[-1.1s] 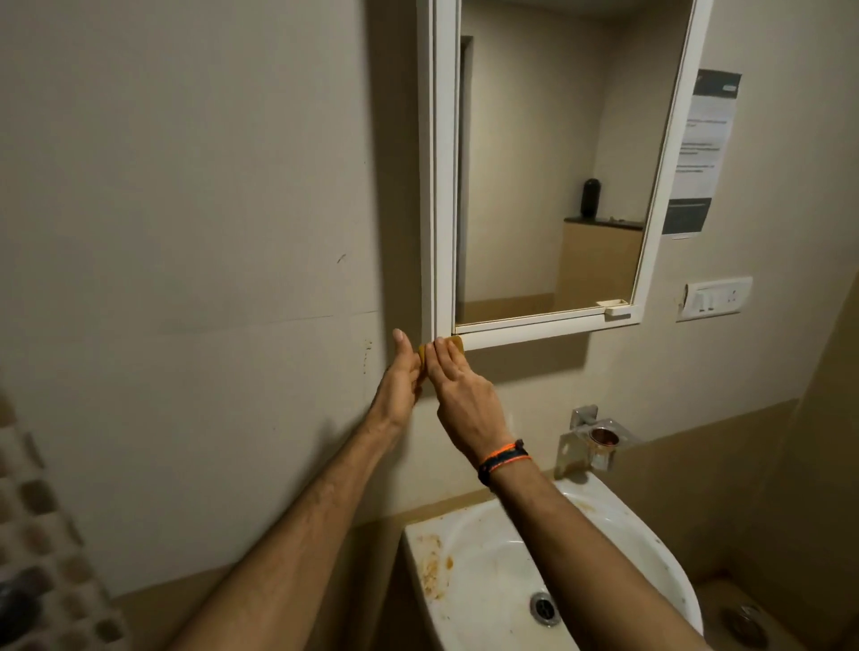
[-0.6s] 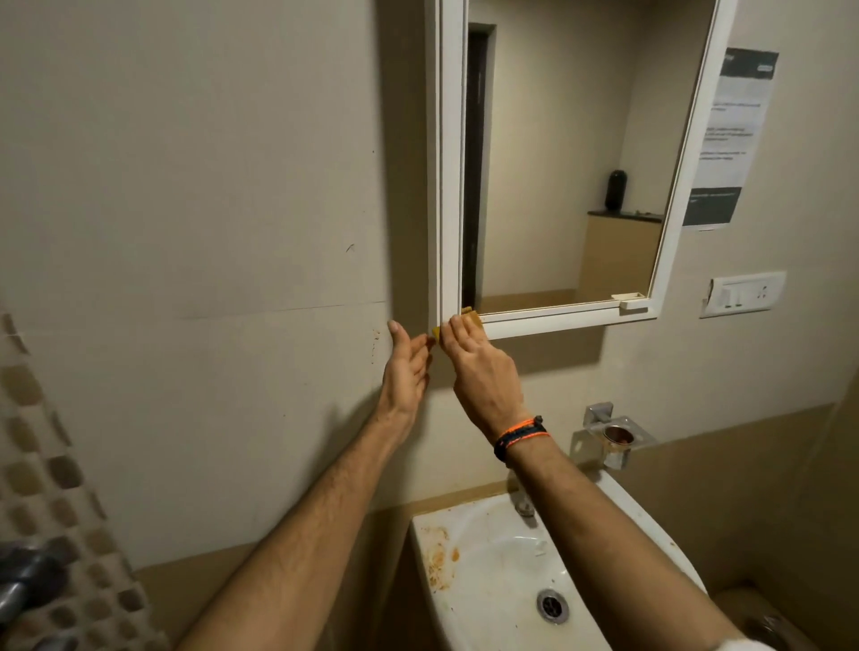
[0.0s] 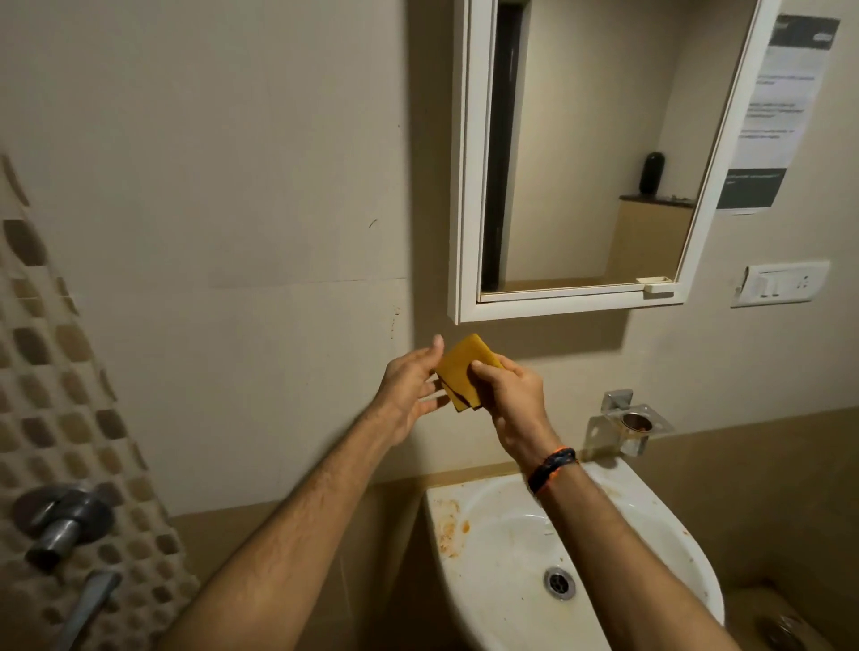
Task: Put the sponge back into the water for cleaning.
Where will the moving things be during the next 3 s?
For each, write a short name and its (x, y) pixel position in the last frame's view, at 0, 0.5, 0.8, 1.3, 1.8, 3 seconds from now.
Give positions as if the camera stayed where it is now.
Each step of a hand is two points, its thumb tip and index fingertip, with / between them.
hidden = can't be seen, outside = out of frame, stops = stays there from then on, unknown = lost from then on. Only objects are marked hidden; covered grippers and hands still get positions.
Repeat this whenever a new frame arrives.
folded yellow sponge cloth: (466, 369) (376, 450) (230, 550) outside outside outside
left hand: (443, 341)/(439, 351) (366, 443)/(367, 447) (202, 532)/(215, 534) outside outside outside
right hand: (472, 366)/(468, 361) (389, 435)/(387, 445) (240, 532)/(243, 534) outside outside outside

